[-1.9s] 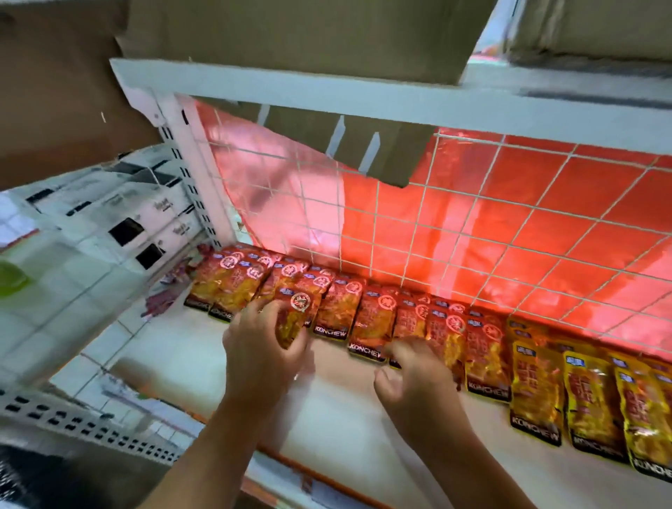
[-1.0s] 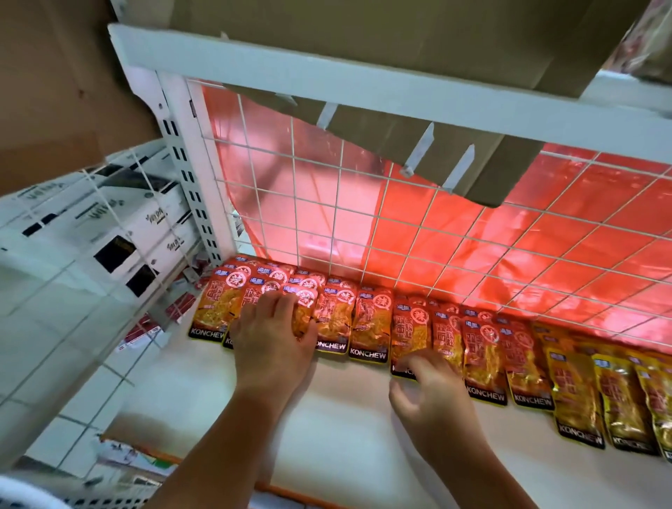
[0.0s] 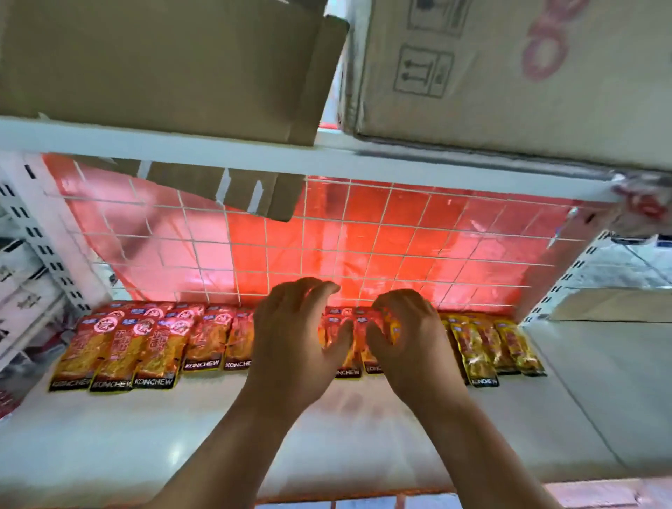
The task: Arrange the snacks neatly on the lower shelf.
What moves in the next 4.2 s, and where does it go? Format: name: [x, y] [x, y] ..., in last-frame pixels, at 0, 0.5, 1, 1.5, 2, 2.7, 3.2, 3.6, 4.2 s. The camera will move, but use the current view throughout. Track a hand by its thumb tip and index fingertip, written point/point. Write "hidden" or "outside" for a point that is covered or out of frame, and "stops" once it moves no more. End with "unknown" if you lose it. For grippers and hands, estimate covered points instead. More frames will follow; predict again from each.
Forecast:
left hand: [343, 322]/[334, 290] outside outside outside outside outside outside outside outside
right hand: [369, 324]/[370, 308] outside outside outside outside outside outside outside outside

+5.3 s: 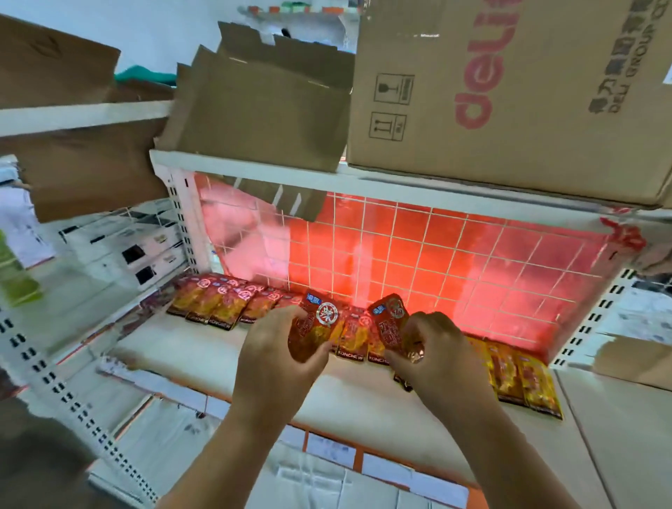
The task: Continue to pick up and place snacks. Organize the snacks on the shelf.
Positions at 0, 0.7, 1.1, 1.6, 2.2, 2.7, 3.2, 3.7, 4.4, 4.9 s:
red KONCHEW snack packet: [313, 325] [262, 312] [260, 300] [256, 303] [255, 305] [255, 309] [255, 309] [254, 306] [247, 316] [247, 316]
red KONCHEW snack packet: [395, 331] [317, 323] [303, 322] [294, 318] [276, 315] stops
left hand: [327, 345]/[306, 316] [271, 324]/[258, 310] [269, 311]/[259, 306] [261, 308]/[258, 297] [251, 324]/[257, 310] [251, 324]/[258, 312] [251, 324]/[259, 313] [247, 323]/[259, 308] [330, 284]/[337, 257] outside
right hand: [384, 354]/[404, 343] [306, 335]/[320, 324] [287, 331]/[303, 318] [277, 322]/[295, 311] [265, 309]/[288, 308] [266, 311]/[287, 312] [270, 331]/[275, 300] [269, 324]/[277, 295] [345, 308]/[348, 276] outside

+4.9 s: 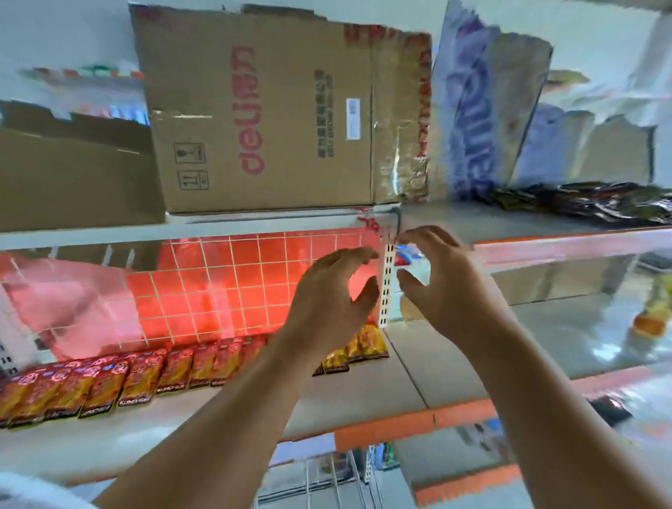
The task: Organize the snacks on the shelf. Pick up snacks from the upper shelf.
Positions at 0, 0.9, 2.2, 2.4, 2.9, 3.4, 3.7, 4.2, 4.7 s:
red KONCHEW snack packet: hidden hidden [512, 171] [510, 201] [496, 206] stops
red KONCHEW snack packet: hidden hidden hidden hidden hidden [535, 191] [538, 219] [527, 227] [537, 222]
left hand: [372, 280]/[376, 254] [490, 223]/[495, 227] [482, 212]/[484, 194] [489, 211]/[484, 190] [491, 218]/[490, 215] [487, 213]/[486, 215] [491, 211]/[488, 214] [476, 228]/[486, 228] [500, 222]/[492, 219]
right hand: [402, 276]/[399, 241] [488, 229]/[489, 225] [544, 166]/[527, 160] [534, 205]/[524, 207] [527, 201]/[519, 197] [528, 168]/[532, 176] [519, 190]/[529, 195] [543, 217]/[542, 226] [532, 215]/[542, 211]

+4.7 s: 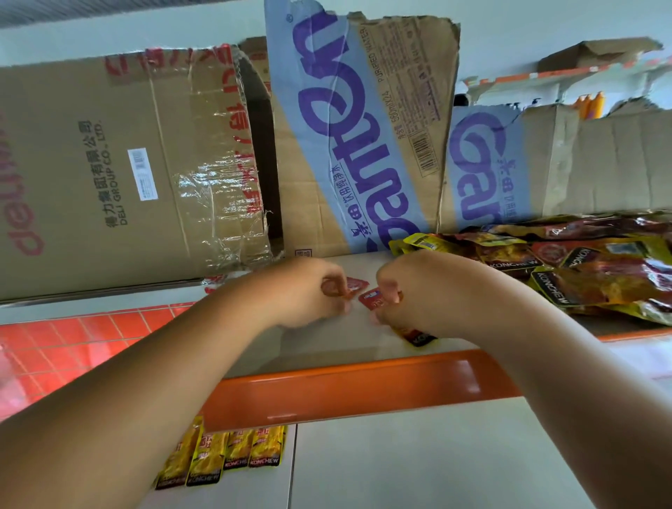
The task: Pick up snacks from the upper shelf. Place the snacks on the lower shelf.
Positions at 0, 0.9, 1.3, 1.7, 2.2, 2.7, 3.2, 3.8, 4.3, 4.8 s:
red KONCHEW snack packet: [344, 287] [160, 348] outside outside outside [17, 465] [31, 460] [33, 455] [34, 457] [27, 458]
red KONCHEW snack packet: [391, 313] [213, 338] [18, 416] outside [6, 482] [34, 473] [43, 472] [48, 463] [49, 466] [38, 468]
left hand: [353, 306]/[347, 298] [165, 373]/[161, 355] outside outside outside [19, 486]/[21, 465] [27, 481]/[31, 467] [18, 487]/[32, 465] stops
right hand: [367, 307]/[389, 299] [214, 354]/[219, 334] [23, 439]/[34, 422] outside outside/[13, 488] [8, 493]/[36, 478] [17, 484]/[49, 472] [27, 472]/[65, 454] [32, 471]/[74, 447] [29, 469]/[63, 456]

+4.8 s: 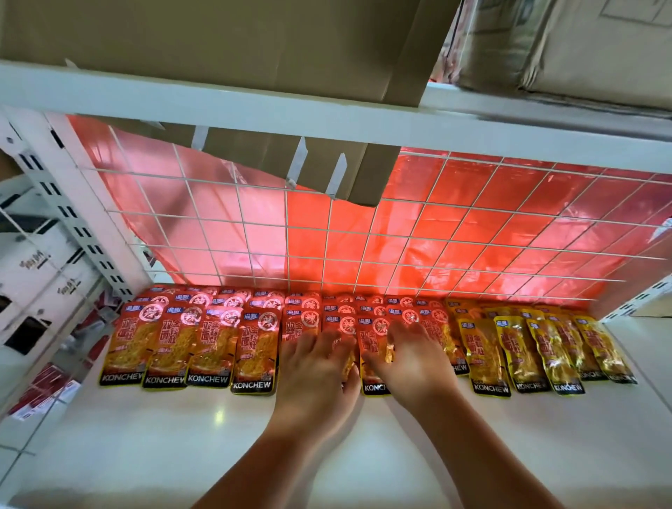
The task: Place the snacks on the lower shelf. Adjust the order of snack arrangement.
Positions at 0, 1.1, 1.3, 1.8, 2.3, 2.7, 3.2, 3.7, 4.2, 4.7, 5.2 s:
red KONCHEW snack packet: [340, 336] [349, 353] stops
red KONCHEW snack packet: [375, 352] [389, 353] stops
left hand: [352, 369]/[351, 344] outside unknown
right hand: [361, 351]/[385, 339] outside unknown

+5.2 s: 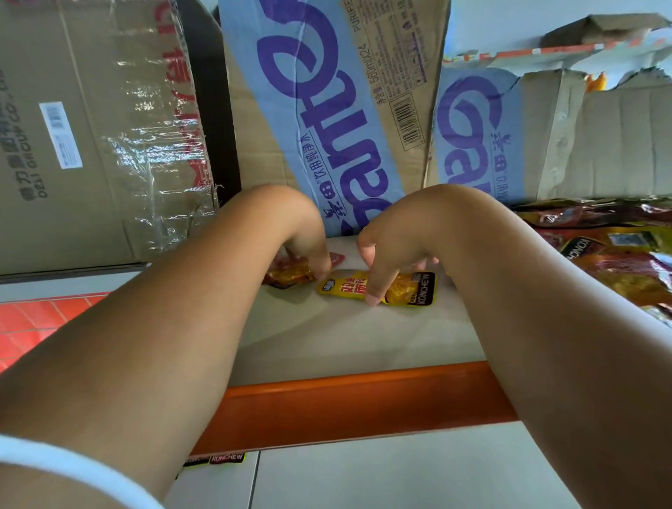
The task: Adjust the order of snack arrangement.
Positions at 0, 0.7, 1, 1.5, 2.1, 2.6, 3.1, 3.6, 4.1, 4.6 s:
red KONCHEW snack packet: [300, 271] [259, 285] [140, 327] outside [66, 497] [67, 472] [66, 473] [65, 472] [27, 461] [44, 447]
yellow KONCHEW snack packet: [378, 287] [370, 296] [198, 337] outside [134, 484] [193, 435] [194, 427] [190, 426] [182, 443] [182, 443]
left hand: [323, 283]/[306, 261] [277, 298]/[281, 278] [139, 350]/[168, 315] outside outside/[66, 482] [80, 485]/[63, 463] [81, 483]/[66, 464] [79, 481]/[63, 463] [30, 482]/[19, 455] [47, 463]/[32, 440]
right hand: [366, 302]/[377, 274] [343, 303]/[344, 280] [189, 345]/[199, 324] [6, 422]/[17, 403] outside/[143, 481] [182, 452]/[203, 440] [177, 426]/[210, 426] [179, 433]/[202, 424] [83, 487]/[106, 474] [77, 496]/[92, 488]

